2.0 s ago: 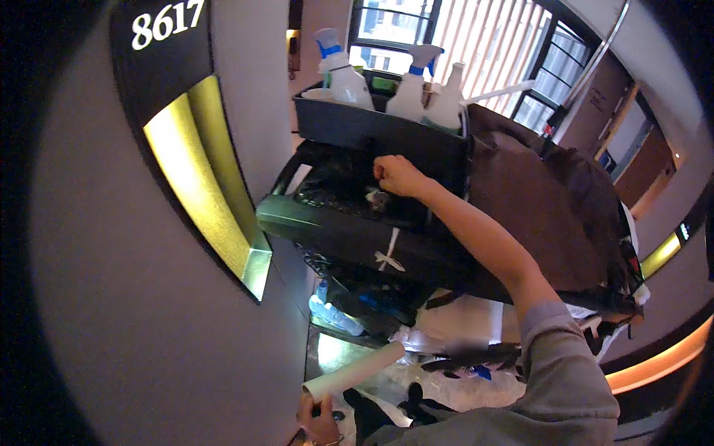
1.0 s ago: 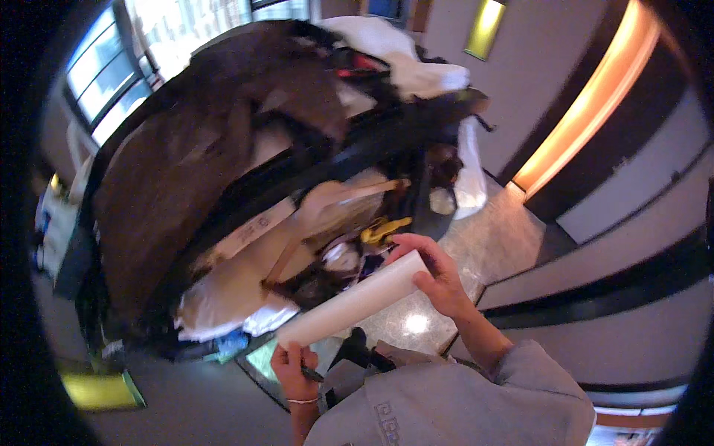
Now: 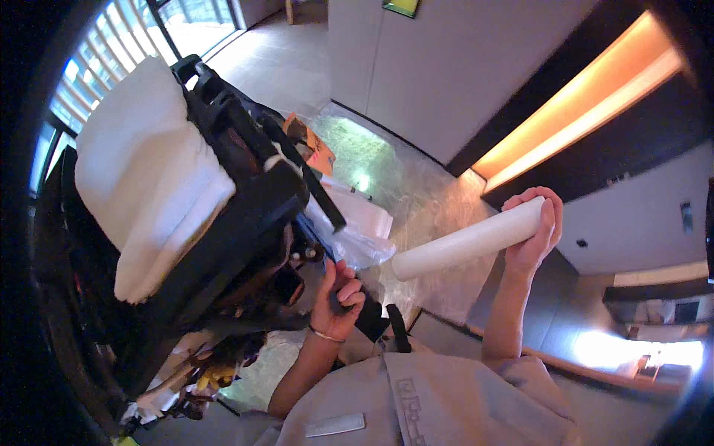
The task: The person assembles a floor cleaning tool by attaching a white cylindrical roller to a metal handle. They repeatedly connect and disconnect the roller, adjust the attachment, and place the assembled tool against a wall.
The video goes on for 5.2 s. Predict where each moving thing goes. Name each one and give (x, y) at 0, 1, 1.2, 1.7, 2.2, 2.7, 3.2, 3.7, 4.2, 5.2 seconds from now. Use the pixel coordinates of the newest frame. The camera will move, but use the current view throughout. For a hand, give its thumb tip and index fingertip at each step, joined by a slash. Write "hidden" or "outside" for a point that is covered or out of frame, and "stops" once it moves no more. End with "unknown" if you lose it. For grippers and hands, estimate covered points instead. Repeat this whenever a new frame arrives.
white cylindrical roller: (469, 242) (429, 127) (424, 132) (368, 56) (318, 86) (309, 91) (327, 73) (254, 114) (249, 166) (317, 132)
dark round end cap: (337, 302) hidden hidden (372, 183) (360, 167) (356, 169) (352, 171) (348, 174) (355, 173) (292, 57)
dark round end cap: hidden (413, 148) (410, 157) (361, 165) (339, 154) (335, 163) (351, 144) (325, 200) (341, 200) hidden
left hand: (325, 265)/(342, 264) (380, 142)/(390, 132) (388, 154)/(391, 146) (370, 158)/(348, 155) (348, 135)/(324, 160) (337, 149)/(310, 172) (352, 120)/(315, 160) (325, 209)/(298, 199) (338, 224)/(312, 189) (357, 222)/(338, 204)
right hand: (551, 201)/(539, 193) (431, 141)/(407, 127) (429, 143)/(406, 135) outside/(346, 2) (290, 24)/(284, 36) (281, 25)/(275, 36) (313, 6)/(298, 13) (329, 39)/(286, 30) (369, 155)/(356, 168) (289, 46)/(272, 60)

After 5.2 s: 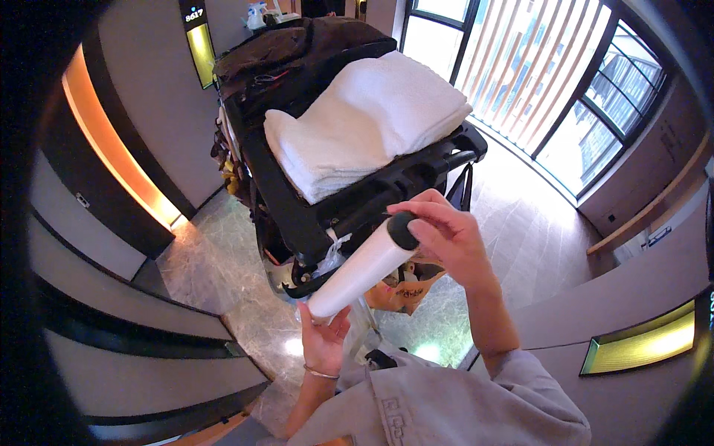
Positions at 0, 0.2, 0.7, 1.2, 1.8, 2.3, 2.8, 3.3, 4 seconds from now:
white cylindrical roller: (360, 271) (365, 271) (364, 281) (378, 297) (355, 274) (355, 267) (365, 272) (370, 277) (397, 269)
dark round end cap: (404, 230) (407, 229) (412, 245) (316, 310) (295, 282) (299, 281) (309, 295) (318, 302) (305, 349)
left hand: (297, 306)/(323, 296) (302, 308)/(328, 299) (304, 311)/(326, 302) (308, 314)/(308, 292) (290, 287)/(290, 272) (299, 287)/(292, 275) (315, 306)/(304, 285) (325, 316)/(310, 293) (338, 319)/(326, 298)
right hand: (415, 223)/(398, 210) (414, 227)/(398, 207) (414, 255)/(399, 225) (433, 277)/(435, 263) (416, 257)/(418, 245) (410, 243)/(412, 233) (418, 241)/(417, 229) (424, 239)/(420, 228) (435, 238)/(429, 229)

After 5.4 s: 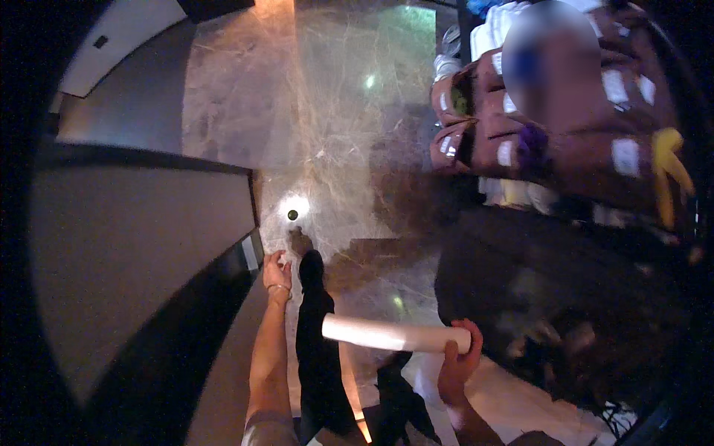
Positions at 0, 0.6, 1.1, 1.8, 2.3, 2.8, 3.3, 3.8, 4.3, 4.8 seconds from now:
white cylindrical roller: (395, 336) (377, 336) outside outside outside outside (588, 408) (577, 418) (575, 418) (584, 419)
dark round end cap: (292, 214) (292, 216) (381, 399) outside outside outside (576, 408) (551, 426) (548, 425) (553, 430)
left hand: (288, 264)/(283, 252) (294, 225)/(289, 217) (375, 397)/(379, 380) outside outside outside outside outside stops
right hand: (449, 345)/(465, 324) (422, 336)/(436, 327) outside outside (605, 439)/(609, 423) (599, 424)/(598, 411) (608, 414)/(607, 398) (606, 416)/(606, 402) (607, 417)/(607, 403) (615, 417)/(617, 401)

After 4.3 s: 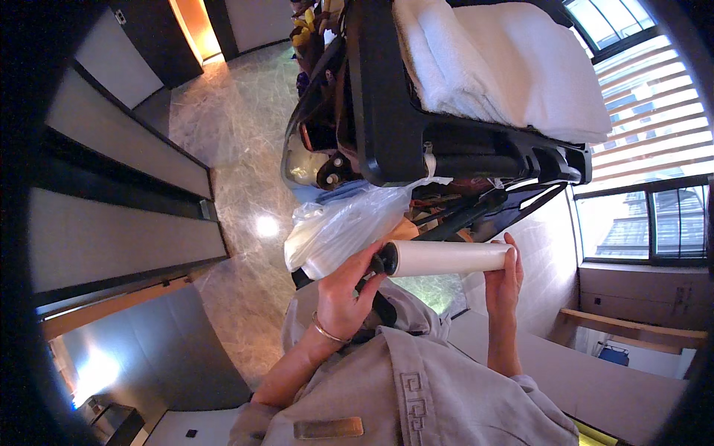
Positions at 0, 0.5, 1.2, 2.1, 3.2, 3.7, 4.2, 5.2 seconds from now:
white cylindrical roller: (448, 258) (460, 253) (460, 268) (452, 298) (481, 325) (458, 318) (453, 330) (466, 301)
metal handle with black roller frame: (377, 268) (381, 271) (440, 258) (436, 274) (440, 319) (425, 301) (423, 305) (434, 304)
dark round end cap: (389, 259) (396, 262) (392, 314) hidden (469, 261) (444, 298) (437, 309) (416, 232)
left hand: (378, 276)/(378, 242) (385, 280)/(383, 247) (389, 322)/(402, 292) (468, 218)/(471, 213) (447, 265)/(466, 251) (422, 302)/(444, 283) (421, 308)/(442, 292) (436, 256)/(433, 225)
right hand: (516, 250)/(506, 235) (526, 241)/(519, 223) (524, 228)/(518, 209) (495, 243)/(491, 228) (456, 297)/(478, 252) (440, 336)/(455, 284) (440, 346)/(453, 290) (485, 259)/(480, 231)

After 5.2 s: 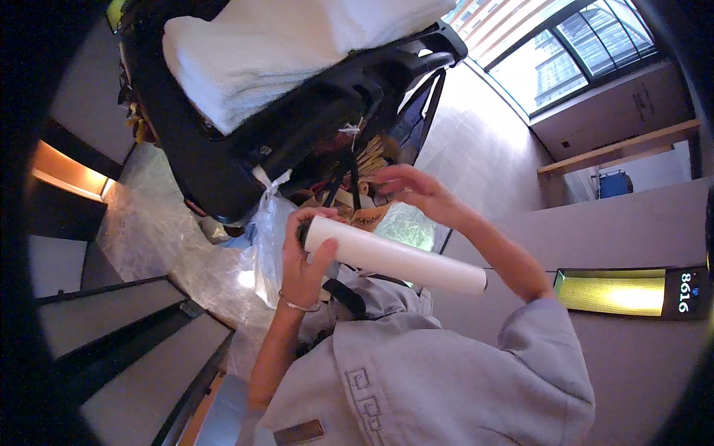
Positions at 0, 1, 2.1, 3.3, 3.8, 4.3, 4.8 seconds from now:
white cylindrical roller: (396, 258) (147, 215) (309, 410) (367, 389) (373, 384) (374, 374) (371, 374)
metal handle with black roller frame: (374, 277) (398, 301) outside outside outside outside outside
left hand: (336, 241)/(319, 214) (341, 267)/(355, 279) (298, 425)/(293, 417) (404, 396)/(404, 395) (402, 397)/(400, 395) (396, 398)/(397, 396) (394, 399)/(394, 398)
right hand: (395, 202)/(376, 178) (406, 279)/(396, 240) unknown

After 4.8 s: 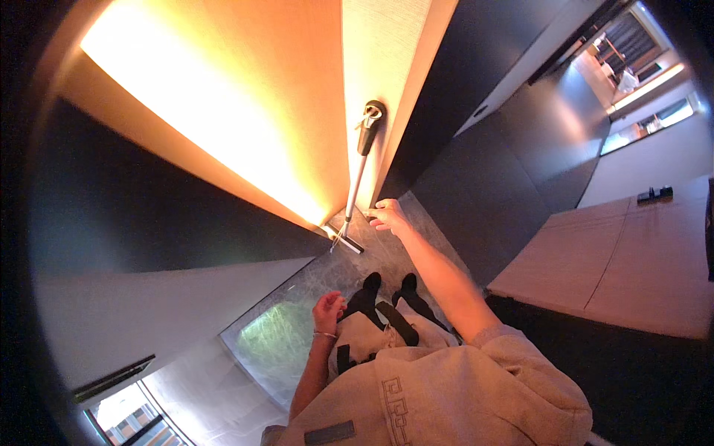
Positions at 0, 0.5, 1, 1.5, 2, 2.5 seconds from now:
left hand: (340, 299)/(338, 293) (369, 290)/(366, 295) (427, 346)/(427, 342) (488, 431)/(488, 430) outside outside
right hand: (363, 212)/(374, 208) (428, 300)/(426, 308) (423, 426)/(423, 423) outside outside outside

